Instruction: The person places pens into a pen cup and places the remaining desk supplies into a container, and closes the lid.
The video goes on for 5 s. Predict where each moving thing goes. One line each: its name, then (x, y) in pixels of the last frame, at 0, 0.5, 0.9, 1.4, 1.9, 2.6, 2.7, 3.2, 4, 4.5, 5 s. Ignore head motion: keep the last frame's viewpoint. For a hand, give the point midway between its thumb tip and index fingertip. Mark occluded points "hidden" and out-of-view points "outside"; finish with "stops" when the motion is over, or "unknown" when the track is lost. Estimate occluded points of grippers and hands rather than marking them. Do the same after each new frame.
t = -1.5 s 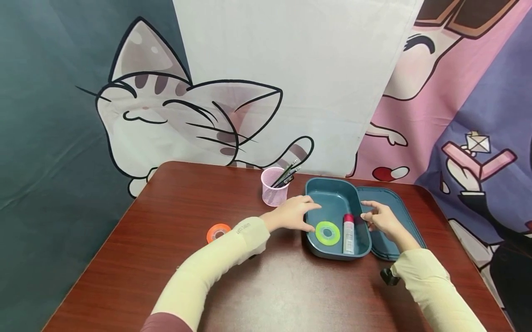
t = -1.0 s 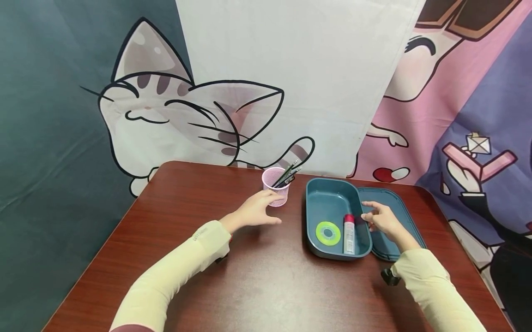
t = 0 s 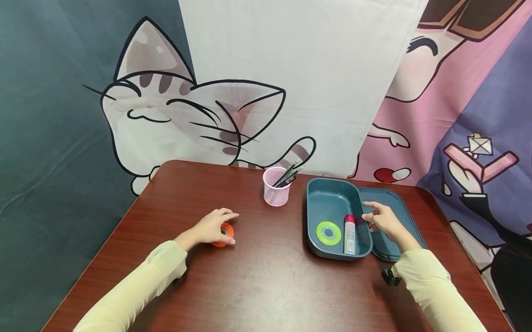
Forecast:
orange tape roll: (222, 235) (221, 234) (221, 234) (222, 234) (228, 225) (254, 217) (258, 217) (281, 213) (309, 206) (317, 203) (323, 202)
left hand: (235, 229) (223, 237) (219, 237) (220, 236) (227, 228) (253, 218) (257, 218) (281, 216) (308, 210) (316, 206) (322, 204)

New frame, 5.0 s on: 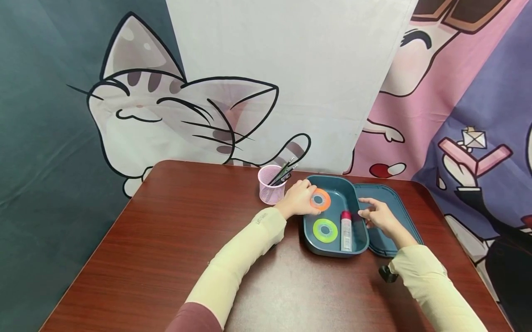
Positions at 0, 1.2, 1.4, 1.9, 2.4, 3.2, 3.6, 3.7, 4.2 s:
left hand: (318, 202) (318, 205) (319, 203) (318, 194) (310, 193) (303, 206) stops
right hand: (360, 206) (360, 207) (360, 207) (362, 205) (387, 201) (411, 220) (417, 228) (418, 230) (421, 236)

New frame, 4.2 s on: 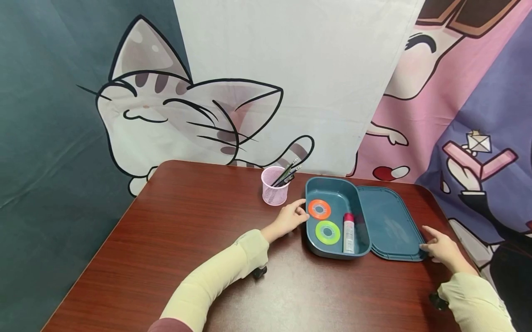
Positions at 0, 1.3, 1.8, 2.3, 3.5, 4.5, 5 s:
teal container lid: (390, 223) (392, 220) (393, 216) hidden (393, 201) (382, 198) (375, 200)

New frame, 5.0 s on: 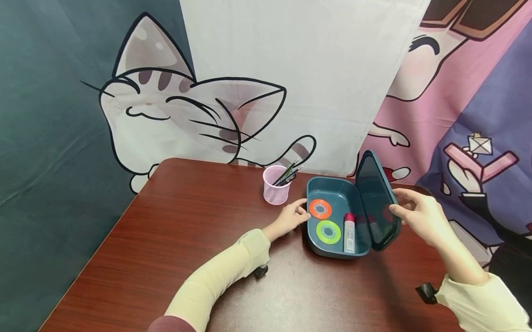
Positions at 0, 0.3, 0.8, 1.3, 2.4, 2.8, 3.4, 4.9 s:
teal container lid: (377, 200) (373, 201) (366, 203) (358, 204) (347, 207) (345, 211) (345, 213) (341, 216)
left hand: (309, 208) (308, 208) (308, 209) (308, 209) (309, 208) (309, 206) (314, 192) (312, 198)
right hand: (392, 199) (381, 200) (369, 201) (353, 204) (325, 214) (320, 218) (316, 220) (358, 211)

